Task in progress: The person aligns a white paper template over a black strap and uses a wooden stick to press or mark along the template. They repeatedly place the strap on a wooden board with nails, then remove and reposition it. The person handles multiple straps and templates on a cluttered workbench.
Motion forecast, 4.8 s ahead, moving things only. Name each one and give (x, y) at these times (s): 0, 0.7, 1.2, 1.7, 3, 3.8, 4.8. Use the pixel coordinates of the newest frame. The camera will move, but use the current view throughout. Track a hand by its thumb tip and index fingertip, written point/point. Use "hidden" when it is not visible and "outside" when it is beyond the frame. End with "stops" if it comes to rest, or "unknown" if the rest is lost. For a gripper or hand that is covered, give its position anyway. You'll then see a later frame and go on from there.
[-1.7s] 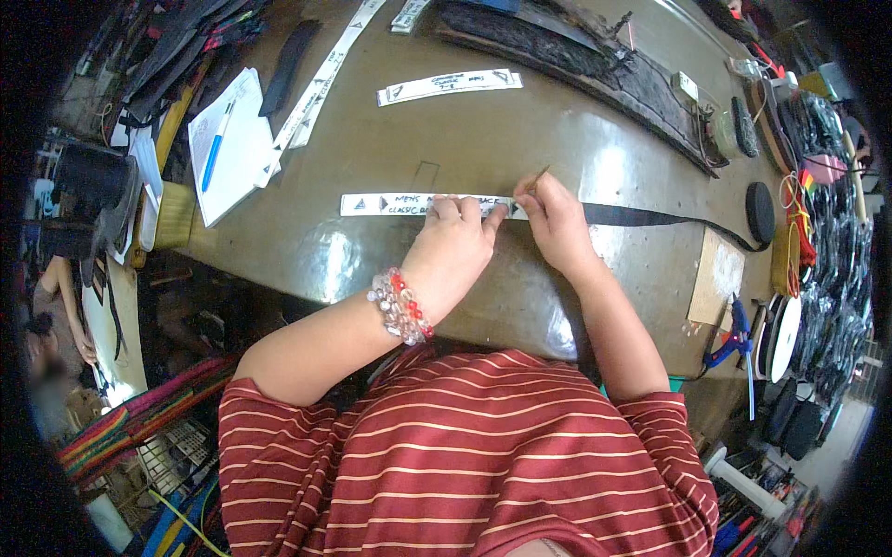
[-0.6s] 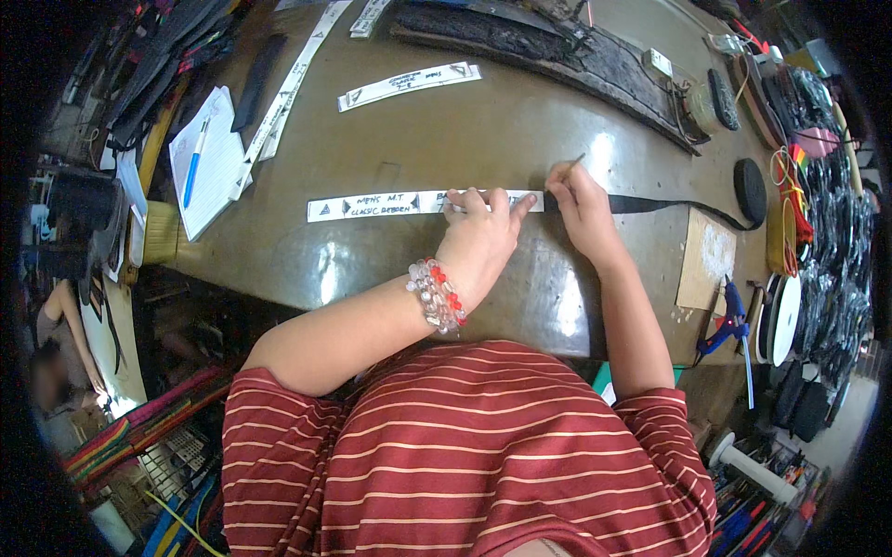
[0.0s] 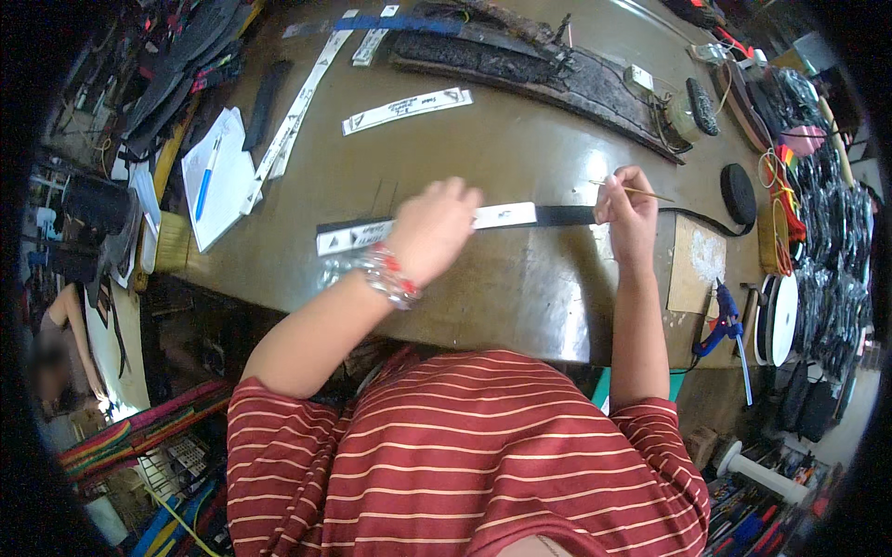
white paper template marked BACK: (425, 226) (490, 270) (506, 213) (506, 213) (523, 206) stops
thin wooden stick: (636, 191) (529, 283) (547, 223) hidden (468, 192) (546, 169) (601, 160)
roll of black strap with loose end: (613, 214) (623, 193) stops
left hand: (465, 229)/(470, 198) (435, 257)/(423, 222) (398, 262)/(392, 228) (448, 269)/(442, 231) (447, 265)/(446, 226) (460, 248)/(480, 206) (473, 231)/(486, 213)
right hand: (607, 179)/(610, 183) (513, 293)/(502, 263) (529, 222)/(512, 201) (530, 222)/(513, 201) (459, 208)/(458, 201) (526, 185)/(527, 177) (578, 169)/(578, 165)

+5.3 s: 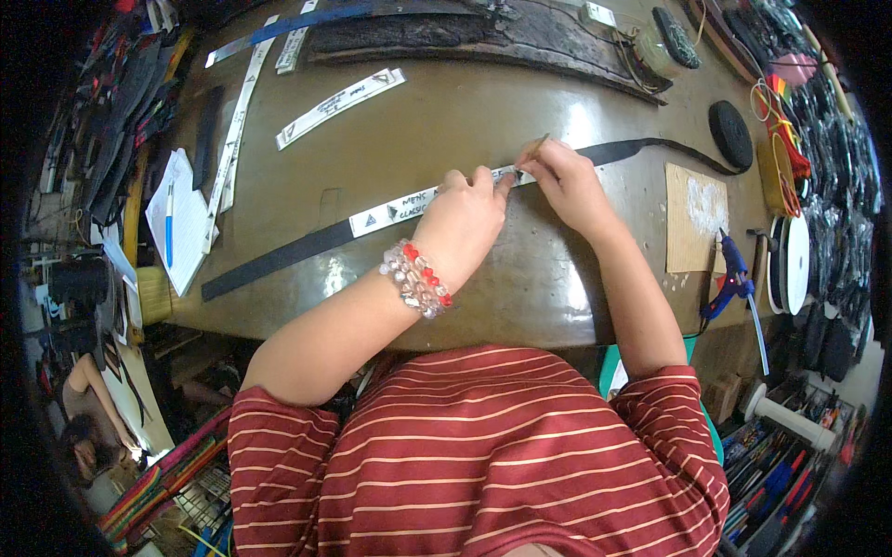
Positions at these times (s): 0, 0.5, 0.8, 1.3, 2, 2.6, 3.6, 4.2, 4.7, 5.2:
white paper template marked BACK: (496, 177) (496, 177) (496, 177) (496, 177) (511, 150) (401, 120) stops
thin wooden stick: (534, 150) (545, 137) (633, 120) (594, 133) (555, 213) (554, 178) stops
roll of black strap with loose end: (627, 148) (627, 148) (627, 148) (627, 148) (627, 148) (671, 131) (686, 123) stops
short black strap piece: hidden hidden hidden hidden hidden hidden hidden (374, 36) (419, 26) outside
short black strap piece: hidden hidden hidden hidden hidden hidden hidden outside (588, 8) outside
left hand: (474, 210)/(505, 176) (469, 204)/(498, 175) (522, 194)/(536, 171) (536, 181)/(555, 158) (501, 157)/(507, 129) (523, 111)/(508, 106) outside outside (431, 61)/(422, 66) outside
right hand: (526, 168)/(528, 162) (541, 157)/(540, 151) (606, 132)/(607, 130) (580, 154)/(581, 152) (582, 216)/(578, 207) (562, 118)/(564, 110) (516, 3)/(525, 15) (450, 45)/(454, 35) (592, 38)/(580, 26) outside/(584, 17)

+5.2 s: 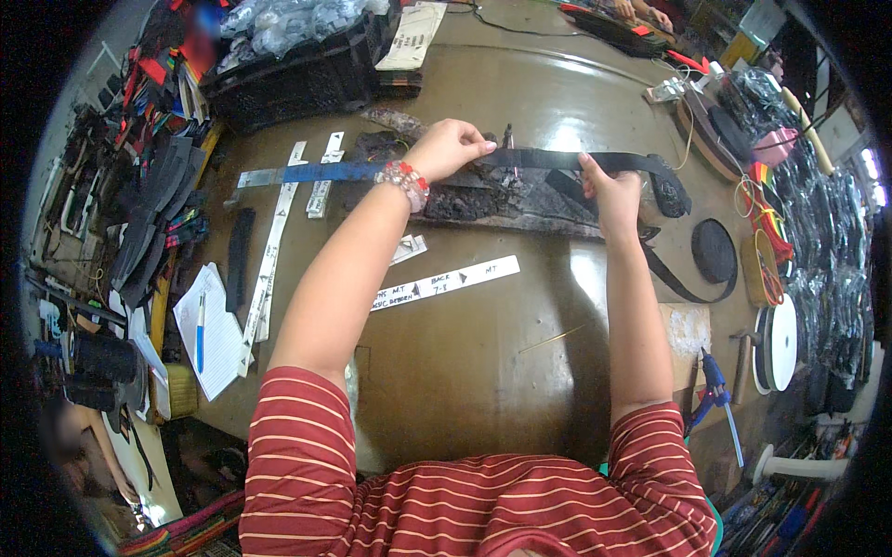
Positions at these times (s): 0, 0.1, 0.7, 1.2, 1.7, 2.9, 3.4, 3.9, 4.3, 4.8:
thin wooden stick: (552, 338) (552, 338) (552, 338) (552, 338) (552, 338) (552, 338) (552, 338) (550, 334) (549, 331) (576, 180)
roll of black strap with loose end: (672, 281) (672, 281) (672, 281) (672, 281) (672, 281) (672, 281) (672, 281) (629, 343) (547, 397) (516, 388)
short black strap piece: (491, 156) (487, 156) (486, 160) (347, 188) (369, 379) (265, 284) (222, 291) (220, 302) stops
short black strap piece: (599, 162) (597, 161) (614, 177) (639, 222) (572, 352) (290, 270) (235, 252) (230, 264) stops
left hand: (493, 149)/(478, 152) (490, 147)/(477, 155) (486, 153)/(470, 158) (336, 198)/(323, 201) (514, 374)/(514, 353) (250, 308)/(253, 290) (256, 248)/(252, 230) (485, 376)/(492, 361) (416, 412)/(414, 406) (342, 391)/(333, 387)
right hand: (581, 152)/(584, 172) (579, 155)/(582, 174) (556, 172)/(566, 189) (607, 211)/(612, 215) (533, 355)/(543, 350) (505, 330)/(499, 315) (612, 279)/(610, 261) (542, 357)/(542, 352) (570, 326)/(565, 316) (586, 192)/(587, 190)

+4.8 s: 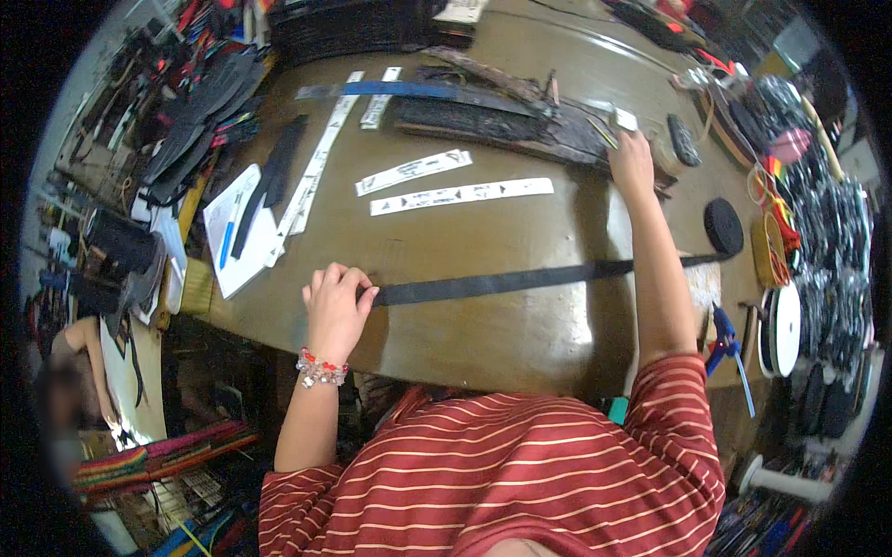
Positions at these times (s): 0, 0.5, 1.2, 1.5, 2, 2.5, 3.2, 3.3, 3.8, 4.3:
white paper template marked BACK: (461, 194) (467, 192) (425, 170) stops
long white paper template marked TOP: (307, 188) (307, 188) (302, 171) (265, 169) (469, 267) (471, 269) (481, 265) (485, 269) (474, 269) (475, 271)
thin wooden stick: (605, 132) (603, 129) (600, 124) (604, 130) (678, 145) (659, 193) (619, 273) (612, 285) (614, 275) (612, 273)
roll of black strap with loose end: (551, 277) (672, 262) stops
left hand: (368, 293)/(360, 288) (434, 204)/(436, 190) (299, 181)/(290, 171) (202, 197)/(190, 168) (458, 280)/(463, 264) (452, 286)/(456, 272) (459, 282)/(464, 269) (461, 283)/(465, 271) (441, 281)/(449, 269) (377, 306)/(372, 279)
right hand: (613, 144)/(615, 144) (544, 286)/(534, 267) (605, 144)/(605, 146) (619, 144)/(619, 144) (670, 154)/(680, 163) (594, 258)/(585, 236) (608, 271)/(597, 241) (597, 277)/(586, 250) (588, 283)/(588, 255) (590, 284)/(589, 261)

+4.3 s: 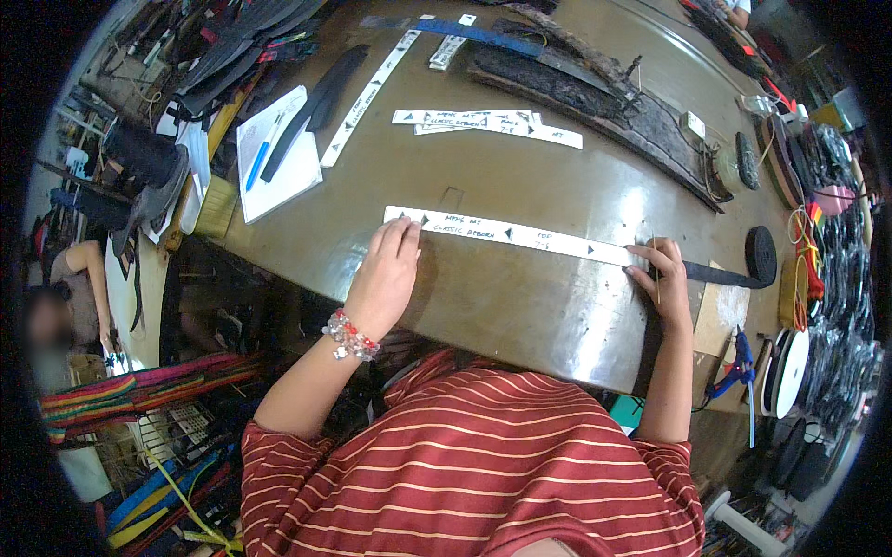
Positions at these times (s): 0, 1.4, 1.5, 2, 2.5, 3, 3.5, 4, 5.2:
thin wooden stick: (656, 272) (427, 206) (428, 198) (538, 216) (531, 212) (524, 203) (583, 234) (616, 229) (676, 235)
left hand: (415, 254)/(415, 225) (419, 270)/(425, 237) (419, 268)/(424, 234) (436, 252)/(495, 228) (432, 249)/(494, 228) (434, 260)/(488, 227) (487, 249)/(493, 234) (543, 273)/(569, 246) (586, 277)/(617, 256)
right hand: (630, 276)/(635, 253) (428, 223)/(427, 215) (430, 218)/(429, 210) (524, 231)/(523, 227) (521, 233)/(523, 228) (512, 230)/(513, 222) (567, 244)/(572, 240) (599, 246)/(599, 244) (651, 248)/(654, 246)

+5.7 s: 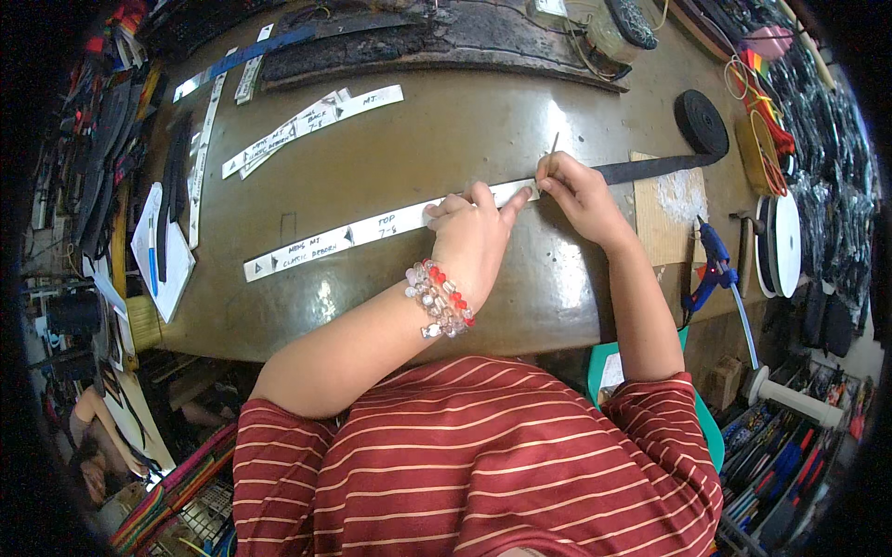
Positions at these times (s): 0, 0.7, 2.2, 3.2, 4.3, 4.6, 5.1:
long white paper template marked TOP: (394, 223) (394, 223) (394, 223) (394, 223) (415, 269) (417, 194) (433, 194)
thin wooden stick: (552, 150) (549, 149) outside (607, 61) (498, 285) (499, 207) (587, 190)
roll of black strap with loose end: (641, 168) (641, 168) (676, 137) (669, 125) (575, 193) stops
long black strap piece: hidden hidden (272, 77) (357, 131) (359, 121) stops
left hand: (471, 226)/(520, 191) (475, 223)/(514, 192) outside (484, 109)/(468, 105) (314, 307)/(303, 289) (315, 244)/(304, 224) (319, 262)/(314, 235)
right hand: (542, 180)/(544, 176) (539, 181)/(541, 179) outside/(480, 2) (561, 34)/(569, 54) (472, 284)/(461, 259) (479, 201)/(464, 174) (566, 191)/(560, 164)

